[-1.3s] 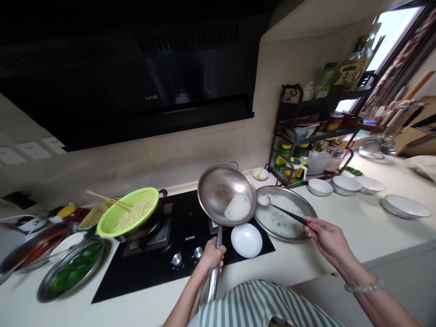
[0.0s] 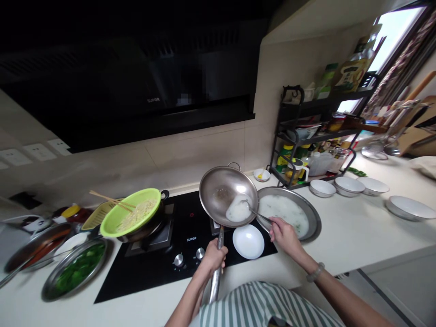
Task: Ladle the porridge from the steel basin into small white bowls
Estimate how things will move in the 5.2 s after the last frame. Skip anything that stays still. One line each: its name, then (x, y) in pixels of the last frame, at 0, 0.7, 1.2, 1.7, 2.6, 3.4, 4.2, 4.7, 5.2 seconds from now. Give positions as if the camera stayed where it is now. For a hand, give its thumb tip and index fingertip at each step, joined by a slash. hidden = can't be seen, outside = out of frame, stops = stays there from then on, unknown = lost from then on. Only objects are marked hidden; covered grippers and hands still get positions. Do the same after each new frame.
steel ladle with dark handle: (259, 214) (264, 213) (264, 215) (266, 216) (306, 211) (264, 207) (263, 211) (264, 215) (281, 213)
right hand: (272, 224)/(268, 220) (279, 220)/(279, 217) (279, 221)/(280, 218) (286, 224)/(286, 220) (324, 243)/(315, 231) (276, 220)/(271, 215) (278, 219)/(277, 215) (280, 221)/(280, 219) (304, 226)/(303, 220)

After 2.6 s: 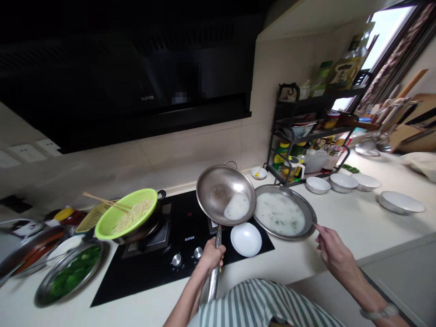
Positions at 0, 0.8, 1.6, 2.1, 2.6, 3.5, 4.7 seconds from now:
steel ladle with dark handle: (302, 208) (261, 205) (259, 209) (261, 213) (277, 210) (296, 215) (257, 210)
right hand: (319, 239)/(310, 228) (272, 217)/(268, 213) (274, 216)/(273, 213) (276, 219)/(276, 216) (300, 223)/(299, 217) (316, 229)/(314, 224) (272, 215)/(272, 213)

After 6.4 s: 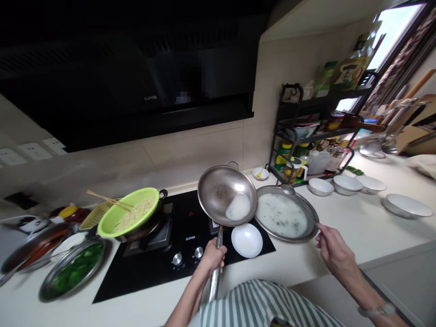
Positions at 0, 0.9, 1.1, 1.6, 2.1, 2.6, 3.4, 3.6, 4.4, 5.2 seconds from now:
steel ladle with dark handle: (304, 208) (257, 212) (258, 212) (262, 214) (262, 214) (264, 214) (296, 216) (298, 213) (255, 208) (262, 214)
right hand: (320, 236)/(313, 228) (271, 218)/(267, 215) (274, 219)/(273, 215) (279, 221)/(278, 217) (279, 221)/(278, 218) (280, 221)/(280, 219) (311, 236)/(305, 229) (313, 241)/(307, 232) (268, 215)/(263, 212) (279, 220)/(278, 217)

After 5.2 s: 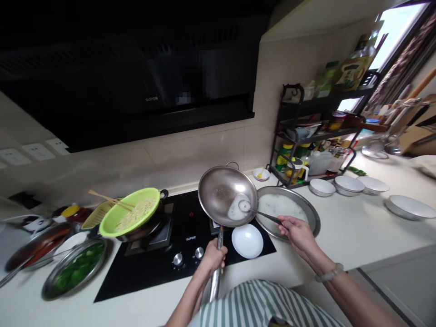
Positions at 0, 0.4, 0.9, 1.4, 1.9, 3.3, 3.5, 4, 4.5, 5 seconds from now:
steel ladle with dark handle: (263, 214) (264, 216) (275, 212) (300, 215) (299, 216) (262, 215) (262, 215) (277, 211) (302, 214) (282, 208)
right hand: (279, 220)/(278, 218) (281, 222)/(280, 219) (297, 224)/(296, 219) (316, 238)/(309, 230) (317, 231)/(315, 227) (278, 221)/(278, 218) (280, 221)/(279, 219) (300, 223)/(300, 218) (317, 237)/(311, 229) (302, 225)/(299, 219)

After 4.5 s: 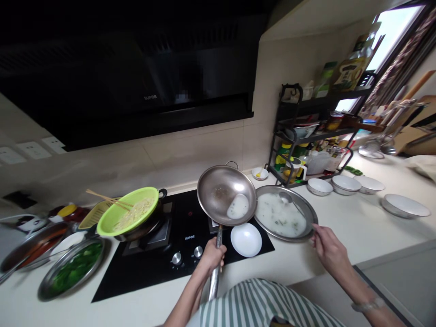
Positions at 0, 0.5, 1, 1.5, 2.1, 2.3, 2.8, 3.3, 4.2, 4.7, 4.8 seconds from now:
steel ladle with dark handle: (300, 213) (280, 207) (255, 210) (259, 212) (261, 212) (262, 212) (274, 209) (297, 208) (263, 209) (272, 204) (278, 204)
right hand: (315, 235)/(309, 227) (300, 224)/(297, 218) (269, 220)/(265, 216) (273, 217)/(274, 214) (276, 218)/(276, 215) (276, 218)/(277, 215) (295, 219)/(294, 214) (315, 230)/(307, 224) (276, 209)/(274, 207) (289, 208)/(288, 205) (297, 208)/(295, 205)

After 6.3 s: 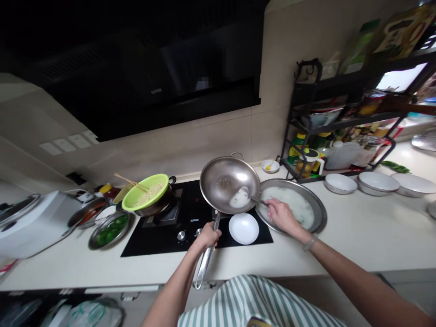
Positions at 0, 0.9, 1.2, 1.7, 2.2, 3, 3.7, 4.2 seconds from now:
steel ladle with dark handle: (258, 201) (262, 201) (273, 197) (306, 203) (305, 198) (256, 203) (261, 204) (279, 199)
right hand: (270, 205)/(263, 205) (278, 206)/(274, 202) (294, 205)/(292, 200) (326, 226)/(313, 218) (327, 216)/(323, 209) (269, 204)/(268, 202) (274, 206)/(273, 203) (301, 208)/(299, 201)

